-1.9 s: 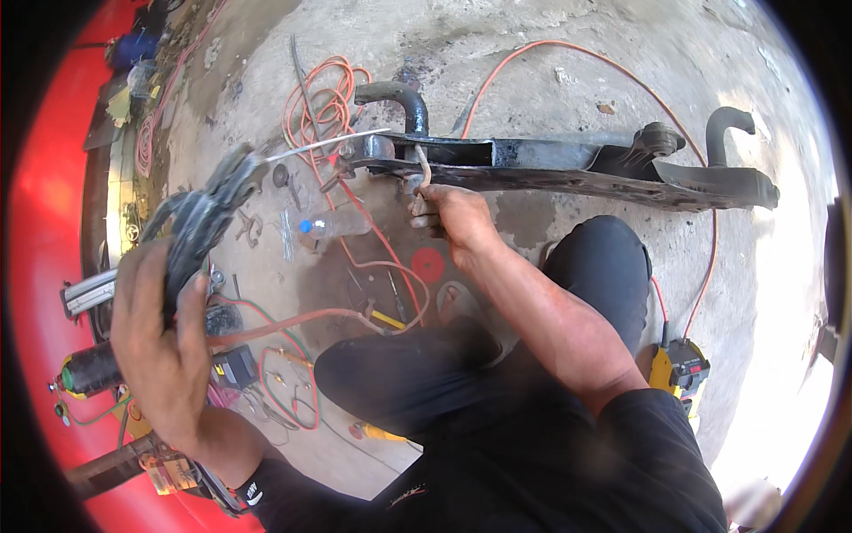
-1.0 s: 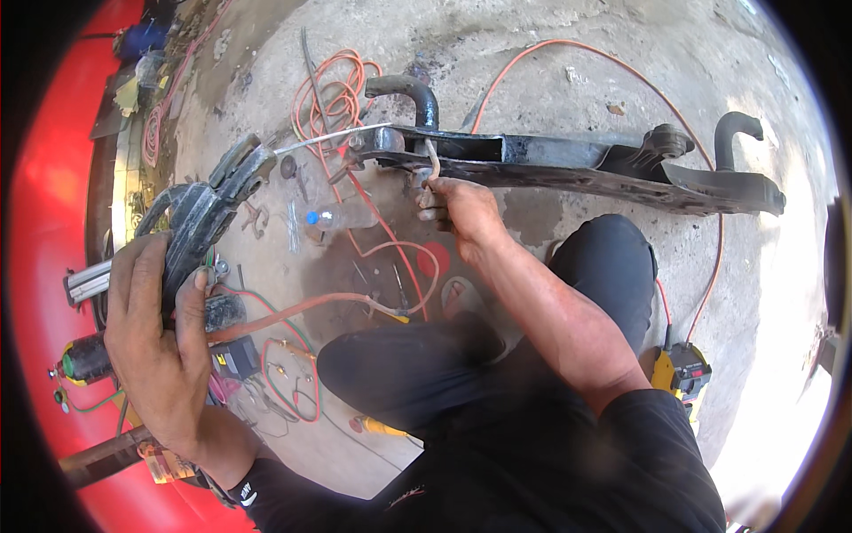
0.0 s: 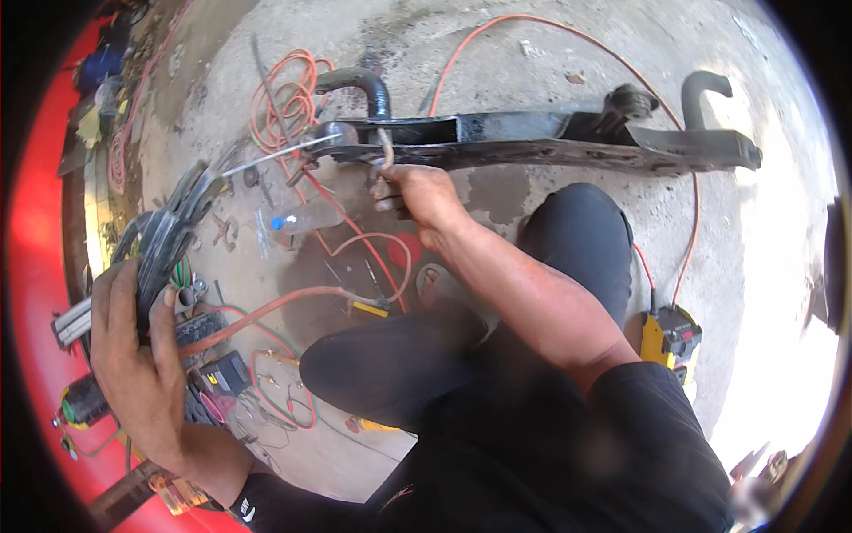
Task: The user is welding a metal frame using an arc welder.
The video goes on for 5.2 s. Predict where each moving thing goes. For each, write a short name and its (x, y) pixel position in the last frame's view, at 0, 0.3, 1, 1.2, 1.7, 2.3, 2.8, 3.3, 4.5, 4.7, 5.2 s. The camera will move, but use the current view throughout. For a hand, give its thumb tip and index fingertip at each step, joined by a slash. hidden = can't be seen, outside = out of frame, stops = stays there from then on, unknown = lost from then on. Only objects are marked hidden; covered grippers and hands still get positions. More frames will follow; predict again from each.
welding electrode holder with rod: (168, 232) (151, 243) (110, 273) (157, 233) (171, 244) (243, 214) (247, 215) (249, 209) (248, 207) stops
short bent metal bar: (389, 156) (376, 157) (366, 160) (393, 153) (389, 153) stops
right hand: (387, 168)/(376, 176) (367, 172)/(367, 184) (360, 175)/(358, 190) (393, 165)/(383, 178) (388, 165)/(376, 173) stops

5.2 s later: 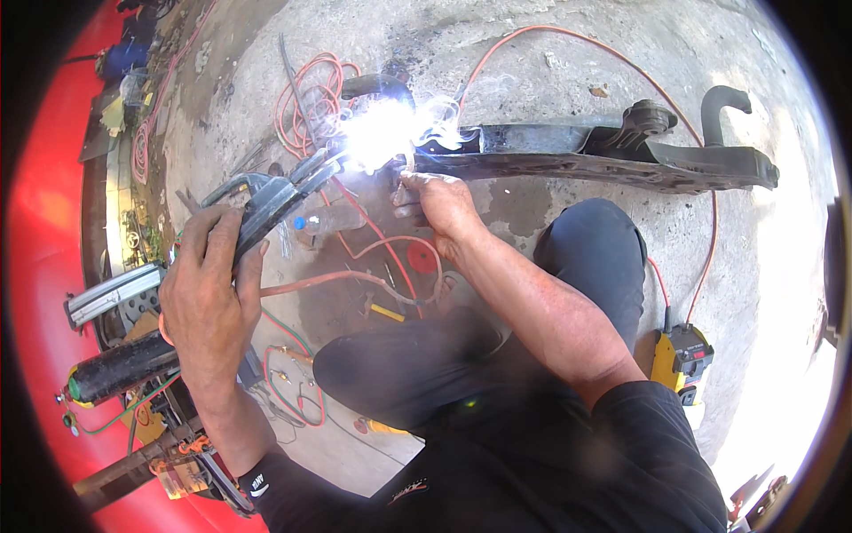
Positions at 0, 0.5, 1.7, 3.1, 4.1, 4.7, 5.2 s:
welding electrode holder with rod: (274, 203) (275, 201) (273, 192) (274, 190) (277, 186) stops

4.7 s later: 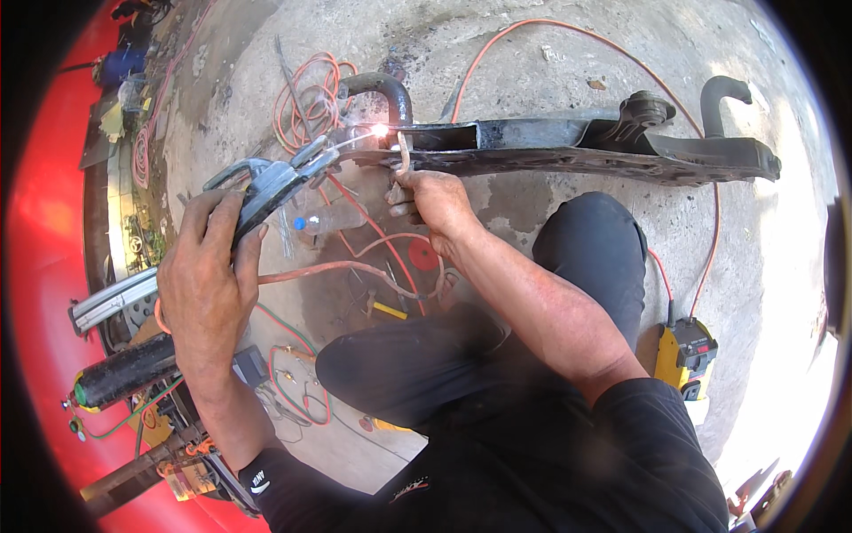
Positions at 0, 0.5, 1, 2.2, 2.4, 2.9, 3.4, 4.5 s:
welding electrode holder with rod: (273, 187) (274, 185) hidden (287, 179) (289, 184) (286, 181) stops

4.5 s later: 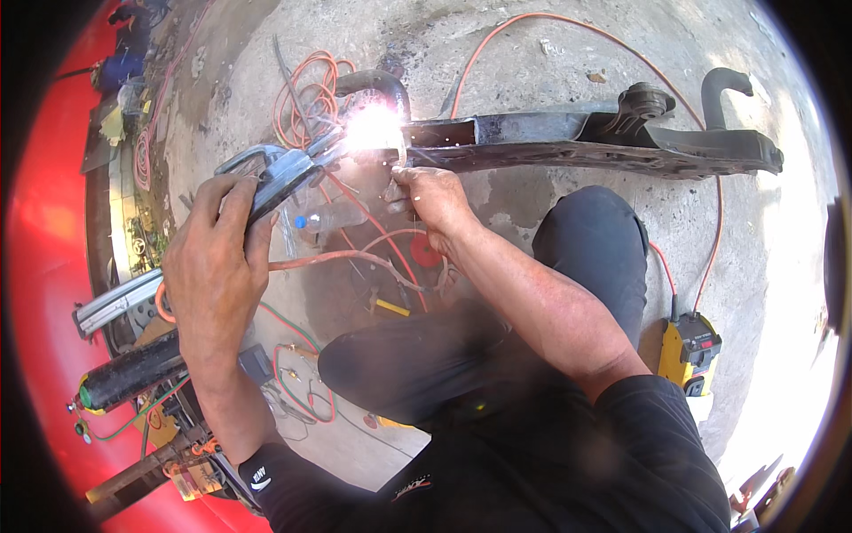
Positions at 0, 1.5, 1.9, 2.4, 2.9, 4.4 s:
welding electrode holder with rod: (285, 176) (287, 174) (261, 206) (280, 219) (302, 208) (312, 195)
short bent metal bar: (401, 156) (400, 156) (407, 155) (433, 161) (483, 259) (503, 214)
left hand: (258, 218)/(249, 179) (258, 217)/(250, 180) (238, 253)/(221, 214) (271, 261)/(251, 231) (294, 248)/(276, 218) (288, 232)/(282, 195)
right hand: (400, 170)/(391, 181) (400, 170)/(389, 178) (404, 167)/(392, 174) (429, 170)/(418, 177) (477, 277)/(477, 291) (457, 326)/(450, 321)

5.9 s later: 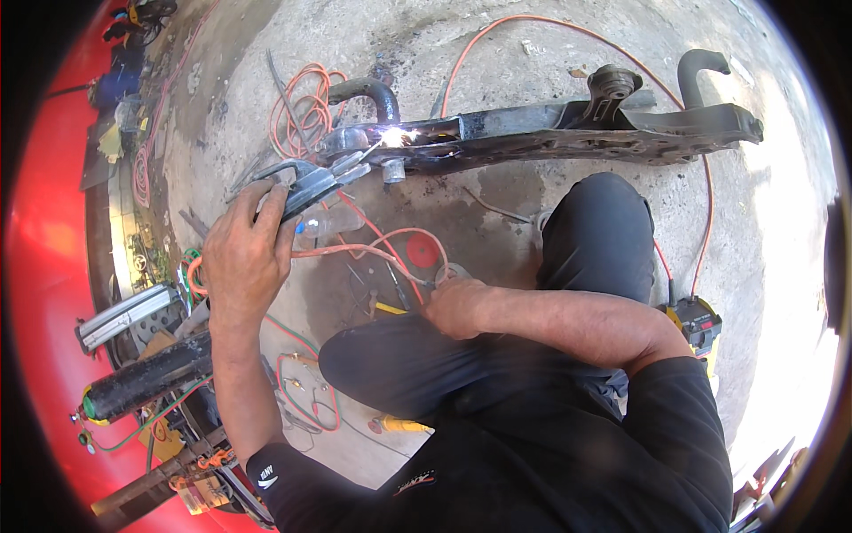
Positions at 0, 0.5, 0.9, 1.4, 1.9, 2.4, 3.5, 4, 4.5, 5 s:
welding electrode holder with rod: (311, 186) (312, 185) (313, 183) (318, 180) (322, 176) hidden (339, 179) stops

